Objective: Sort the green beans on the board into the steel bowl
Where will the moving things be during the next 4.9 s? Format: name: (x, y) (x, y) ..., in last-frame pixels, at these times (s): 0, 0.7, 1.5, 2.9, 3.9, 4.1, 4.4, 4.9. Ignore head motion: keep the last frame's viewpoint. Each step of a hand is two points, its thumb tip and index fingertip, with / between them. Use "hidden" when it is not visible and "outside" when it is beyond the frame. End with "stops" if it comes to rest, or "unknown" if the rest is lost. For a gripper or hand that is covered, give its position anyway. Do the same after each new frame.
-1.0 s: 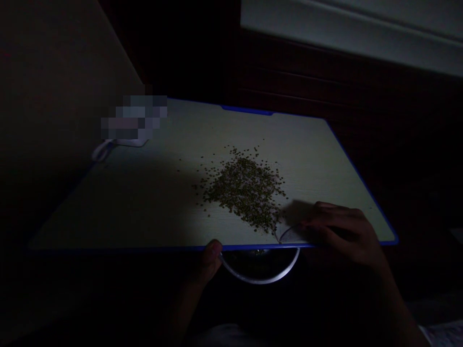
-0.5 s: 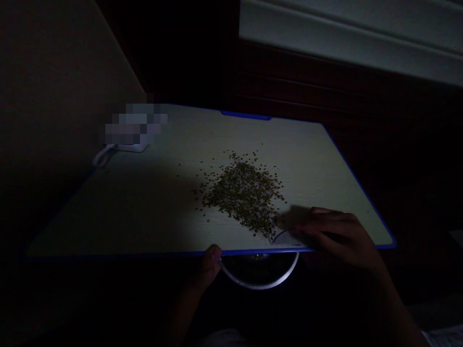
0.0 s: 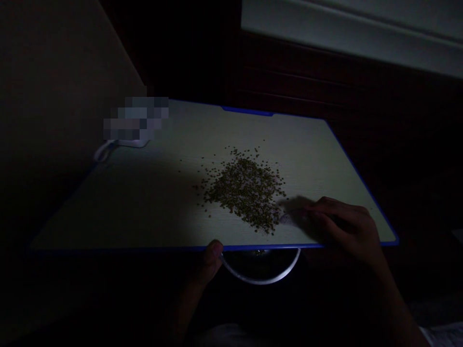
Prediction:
small clear plastic scraper: (291, 216) (290, 220) (288, 225) (291, 230) (287, 227) (288, 228) (289, 233) (288, 235)
right hand: (315, 219)/(305, 214) (314, 222)/(303, 218) (312, 226)/(300, 222) (315, 227)/(303, 224) (311, 227)/(298, 224) (311, 228)/(298, 225) (312, 231)/(299, 228) (313, 233)/(301, 231)

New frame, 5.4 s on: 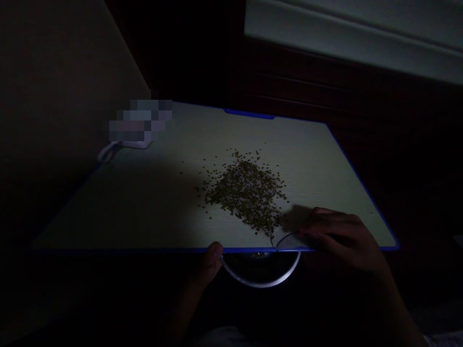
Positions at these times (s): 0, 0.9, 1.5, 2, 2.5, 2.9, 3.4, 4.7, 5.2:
small clear plastic scraper: (289, 239) (288, 227) (286, 230) (284, 233) (284, 236) (286, 234) (290, 219) (278, 232) (280, 233)
round steel bowl: (261, 267) (260, 263) (261, 263) (260, 265) (260, 264) (260, 264) (254, 263) (253, 261) (252, 258)
left hand: (220, 244)/(219, 255) (220, 245)/(218, 256) (220, 244)/(216, 254) (221, 244)/(214, 253) (221, 242)/(222, 251) (221, 241)/(218, 250) (223, 236)/(226, 241) (222, 235)/(228, 240) (220, 233)/(230, 236)
right hand: (313, 235)/(300, 232) (313, 229)/(300, 225) (312, 232)/(299, 227) (311, 235)/(295, 229) (312, 238)/(296, 234) (314, 235)/(299, 231) (311, 219)/(298, 213) (296, 233)/(283, 228) (298, 232)/(286, 228)

